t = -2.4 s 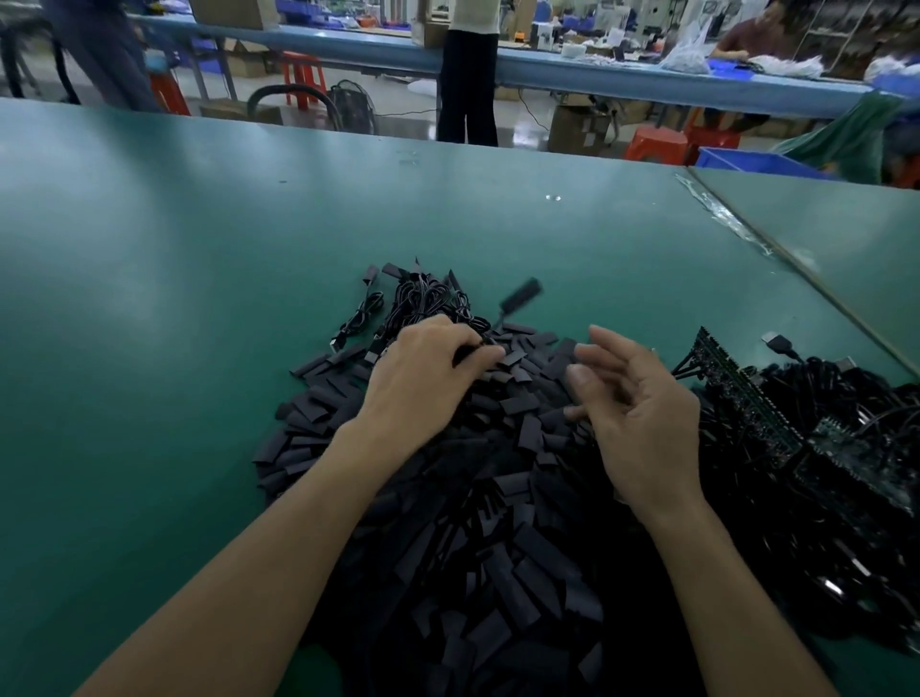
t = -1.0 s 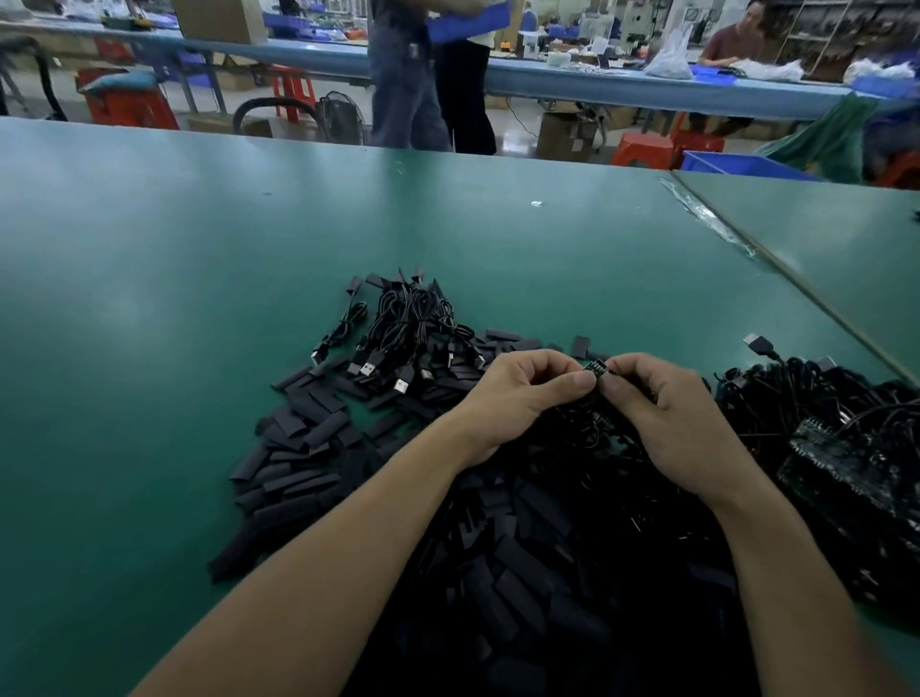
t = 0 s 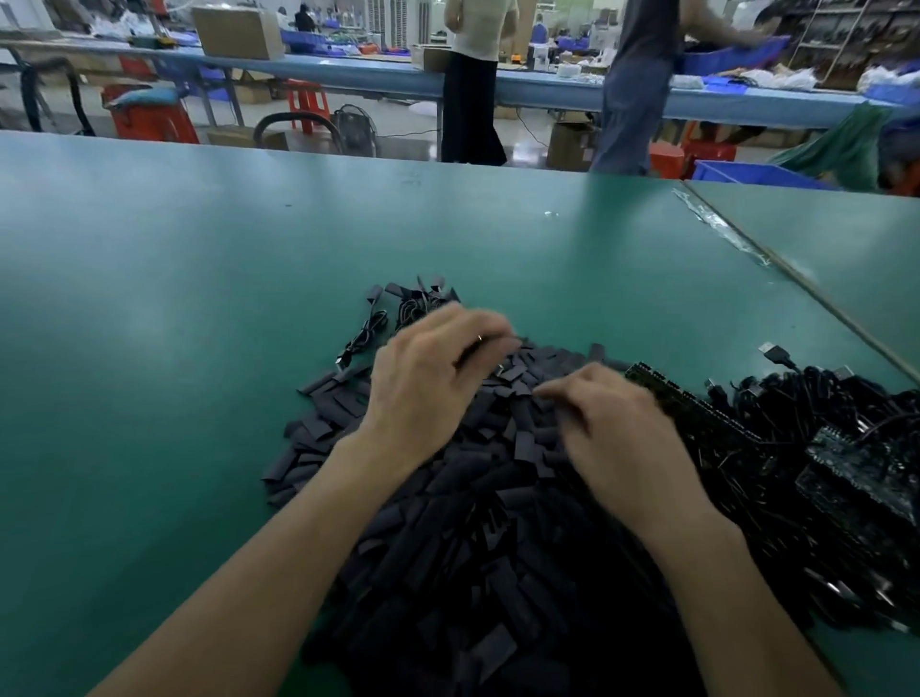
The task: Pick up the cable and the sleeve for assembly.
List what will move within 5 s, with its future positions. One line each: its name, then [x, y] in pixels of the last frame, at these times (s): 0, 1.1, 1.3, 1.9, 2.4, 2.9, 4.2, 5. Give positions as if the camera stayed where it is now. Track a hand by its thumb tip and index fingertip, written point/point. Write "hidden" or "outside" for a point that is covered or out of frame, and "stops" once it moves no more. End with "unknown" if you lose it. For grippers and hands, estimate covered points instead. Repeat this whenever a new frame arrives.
coiled black USB cable with small circuit board: [471, 348] [505, 400] [505, 399] [506, 401] [506, 404] [507, 406] [508, 406] [511, 414]
left hand: [510, 336]/[506, 332] [508, 397]/[509, 400] [501, 390]/[507, 398] [503, 387]/[506, 402] [505, 390]/[508, 403] [506, 391]/[507, 403] [528, 405]/[494, 416] [519, 409]/[518, 419]
right hand: [558, 405]/[534, 381] [550, 407]/[538, 394] [552, 404]/[544, 387] [541, 414]/[545, 385] [542, 416]/[547, 380] [540, 416]/[545, 403] [529, 426]/[532, 400] [538, 413]/[538, 403]

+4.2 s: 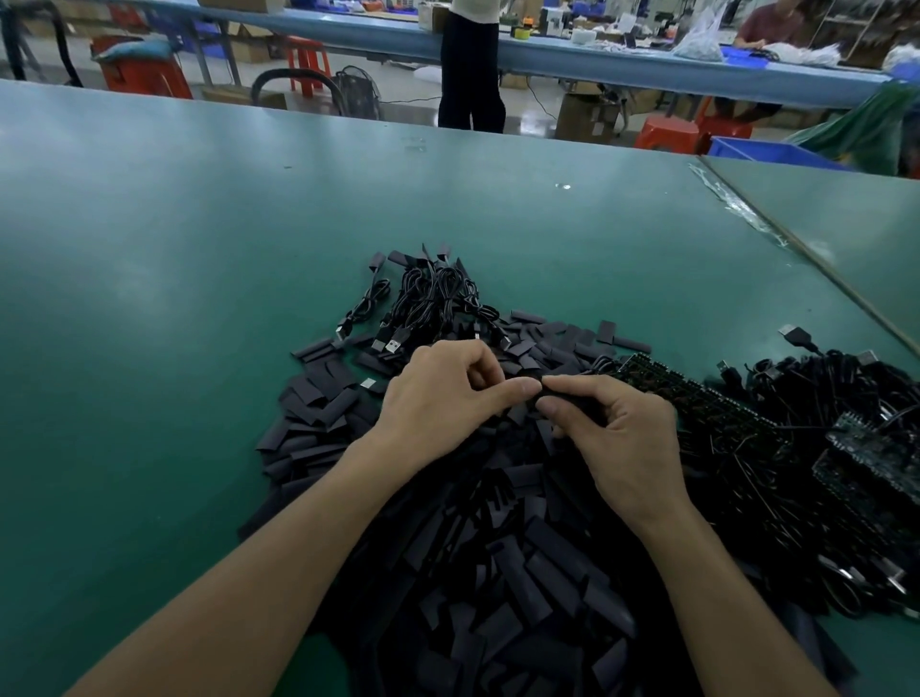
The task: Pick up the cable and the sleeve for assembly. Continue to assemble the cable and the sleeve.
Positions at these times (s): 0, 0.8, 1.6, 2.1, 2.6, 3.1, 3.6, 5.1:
green circuit board strip with attached cables: [699, 395] [699, 395] [699, 395] [699, 395] [699, 395] [699, 395] hidden [655, 407]
coiled black USB cable with small circuit board: [517, 382] [519, 390] [518, 396] [516, 398] [512, 393] [512, 395] [468, 321] [440, 302]
flat black sleeve: [566, 394] [568, 397] [564, 401] [562, 402] [554, 379] [546, 372] [507, 288] [453, 255]
left hand: [540, 381]/[502, 392] [529, 385]/[527, 396] [526, 390]/[525, 407] [525, 396]/[525, 411] [527, 380]/[520, 408] [526, 382]/[522, 404] [474, 310]/[486, 313] [613, 364]/[616, 378]
right hand: [538, 403]/[544, 376] [548, 390]/[550, 379] [538, 399]/[544, 383] [537, 401]/[541, 386] [560, 382]/[579, 356] [540, 393]/[563, 337] [585, 360]/[577, 338] [624, 382]/[633, 371]

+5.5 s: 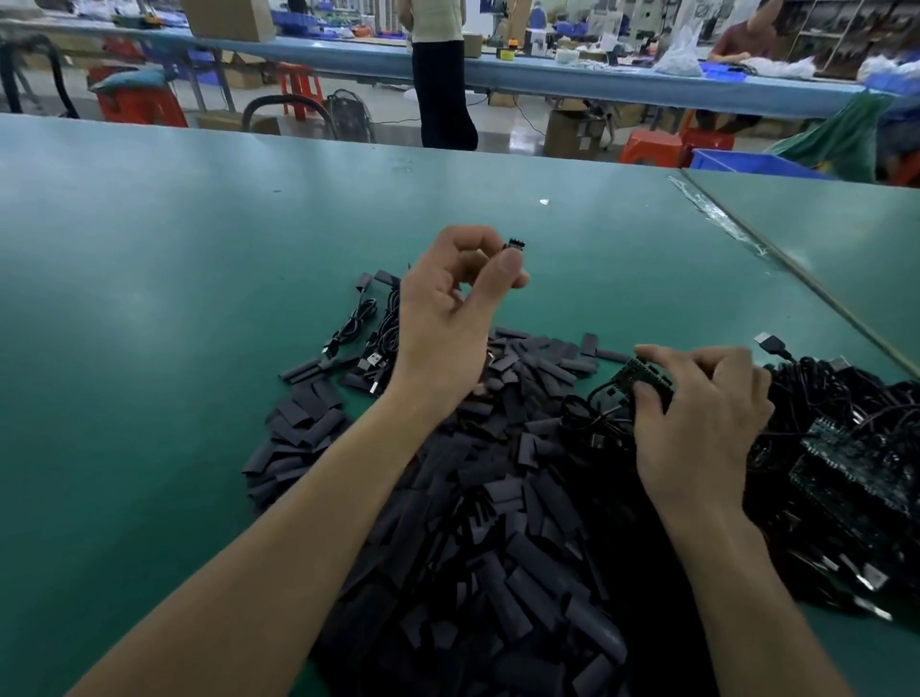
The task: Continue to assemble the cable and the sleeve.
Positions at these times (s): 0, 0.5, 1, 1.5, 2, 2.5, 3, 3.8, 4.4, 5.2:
green circuit board strip with attached cables: [650, 385] [667, 402] stops
coiled black USB cable with small circuit board: [492, 280] [477, 365] [497, 407] [504, 400] [512, 405] [511, 408] [513, 412] [510, 415] stops
flat black sleeve: hidden [568, 443] [558, 422] [565, 416] [568, 416] [567, 418] [568, 420] [567, 422] stops
left hand: [515, 252]/[507, 250] [520, 391]/[505, 385] [509, 398]/[510, 389] [501, 401]/[513, 371] [512, 408]/[522, 381] [513, 407]/[524, 386] [515, 412]/[530, 390] [514, 410]/[519, 399] [520, 420]/[521, 406] [514, 418]/[511, 427]
right hand: [643, 388]/[644, 354] [533, 444]/[533, 433] [533, 414]/[534, 423] [538, 419]/[543, 390] [537, 419]/[541, 391] [531, 427]/[536, 393] [532, 424]/[539, 400] [533, 427]/[536, 405] [530, 437]/[529, 404] [529, 433]/[531, 403]

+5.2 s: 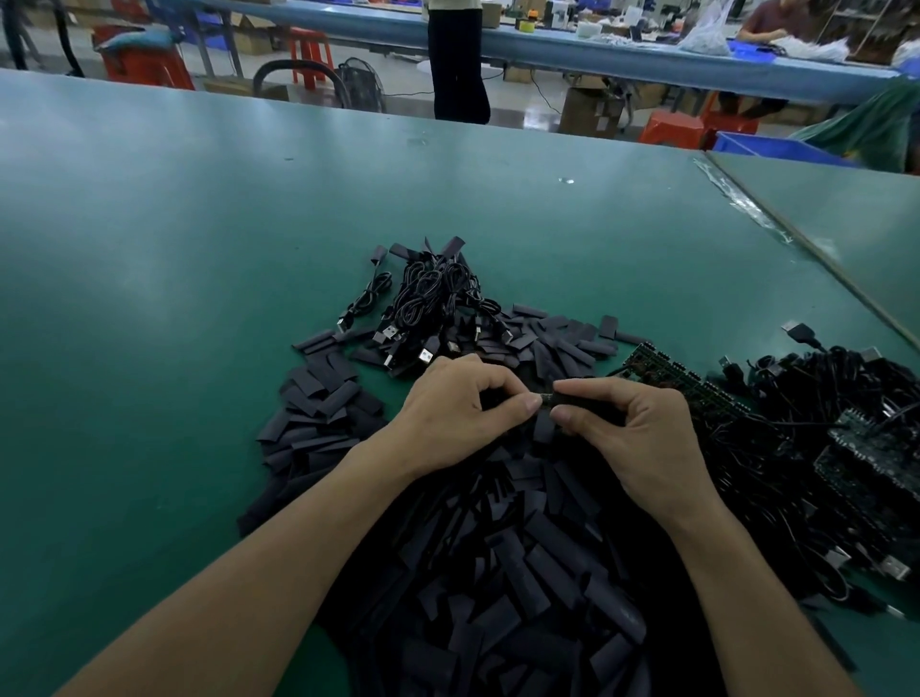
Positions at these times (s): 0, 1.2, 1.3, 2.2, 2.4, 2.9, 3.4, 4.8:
flat black sleeve: [585, 405] [584, 406] [580, 406] [559, 370] [552, 373] [558, 387] [569, 404] [554, 372]
left hand: [534, 397]/[530, 406] [533, 395]/[537, 406] [534, 396]/[537, 406] [533, 381]/[527, 404] [532, 387]/[528, 405] [537, 394]/[536, 411] [532, 401]/[534, 412] [524, 382]/[527, 400]
right hand: [550, 413]/[554, 383] [550, 407]/[553, 390] [542, 414]/[548, 389] [559, 387]/[578, 349] [551, 395]/[568, 351] [550, 401]/[564, 356] [536, 415]/[543, 387] [556, 387]/[577, 353]

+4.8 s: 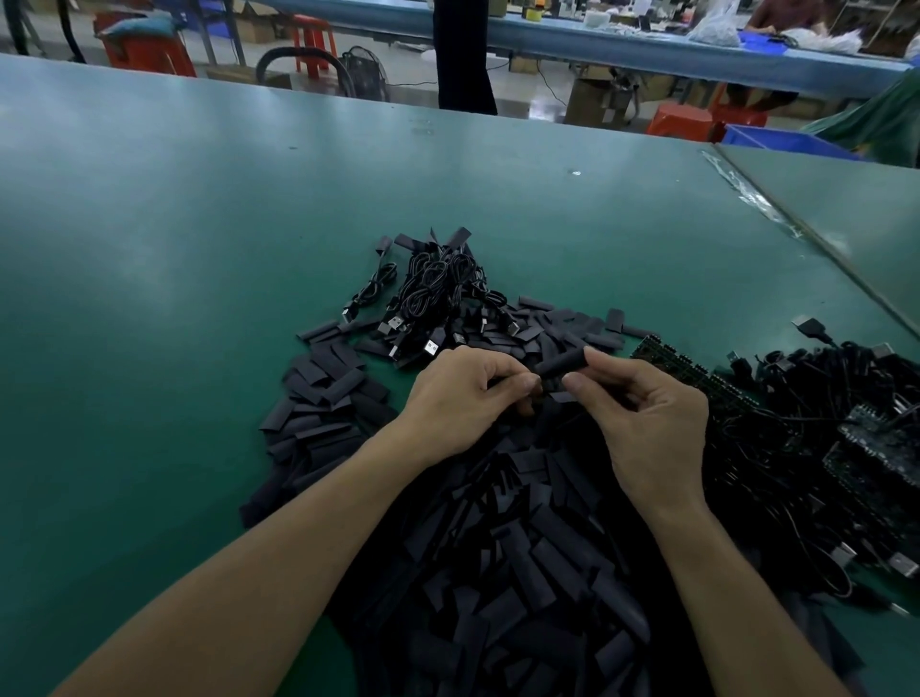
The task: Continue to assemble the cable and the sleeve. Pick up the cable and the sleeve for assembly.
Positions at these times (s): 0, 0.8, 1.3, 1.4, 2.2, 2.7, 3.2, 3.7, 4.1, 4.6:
green circuit board strip with attached cables: [707, 379] [707, 379] [691, 374] [687, 373] [661, 366] [659, 395] [663, 400] [719, 365] [715, 376] [710, 389]
coiled black USB cable with small circuit board: [520, 382] [524, 387] [505, 342] [494, 322] [451, 283] [451, 283] [451, 283] hidden hidden hidden
flat black sleeve: [561, 364] [558, 367] [594, 344] [580, 318] hidden hidden hidden hidden hidden hidden
coiled black USB cable with small circuit board: hidden hidden hidden hidden [617, 390] [612, 389] [616, 390] [552, 276] [527, 304] [537, 378]
left hand: [530, 374]/[533, 392] [536, 380]/[540, 395] [519, 350]/[519, 307] [503, 324]/[498, 298] [599, 297]/[602, 284] [628, 381]/[617, 373] [622, 385]/[615, 389] [534, 223]/[542, 232] [535, 293]/[543, 279] [544, 370]/[554, 350]
right hand: [563, 379]/[585, 345] [559, 377]/[578, 342] [610, 353]/[626, 343] [610, 350]/[617, 325] [649, 362]/[657, 359] [633, 369]/[632, 377] [630, 375]/[624, 382] [722, 329]/[720, 334] [614, 388]/[594, 361] [570, 395]/[565, 388]

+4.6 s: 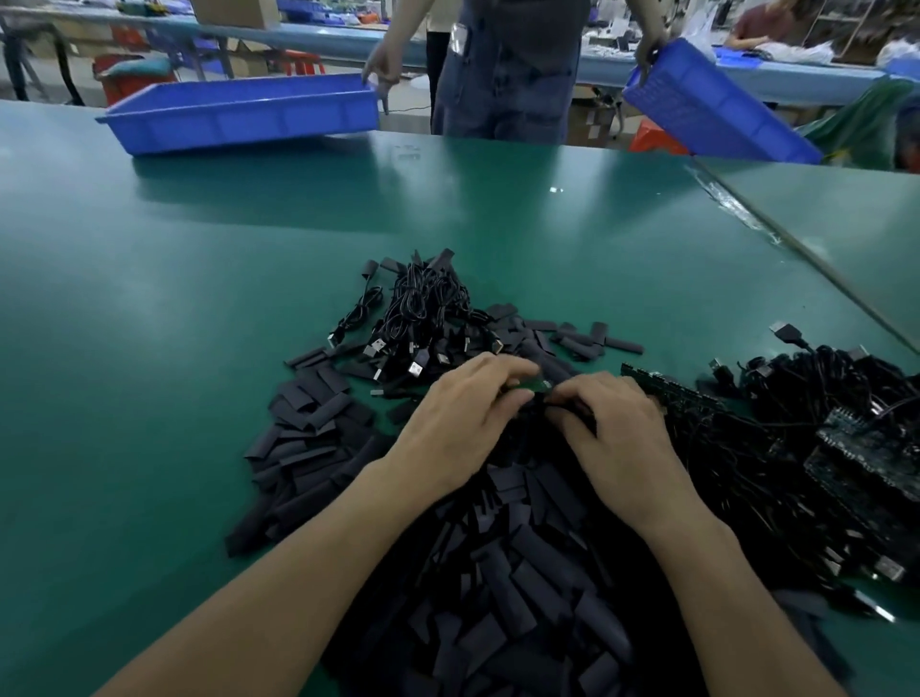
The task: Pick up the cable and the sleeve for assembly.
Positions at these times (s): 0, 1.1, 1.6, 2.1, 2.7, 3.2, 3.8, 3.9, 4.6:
flat black sleeve: [566, 408] [588, 398] [578, 396] [574, 403] stops
left hand: [523, 386]/[533, 366] [511, 369]/[523, 377] [512, 367]/[527, 379] [507, 362]/[524, 381] [507, 363]/[522, 379] [521, 374]/[535, 387] [527, 379]/[520, 401] [526, 380]/[522, 405] [526, 396]/[529, 407]
right hand: [551, 410]/[546, 403] [560, 397]/[559, 380] [556, 402]/[555, 374] [550, 412]/[545, 381] stops

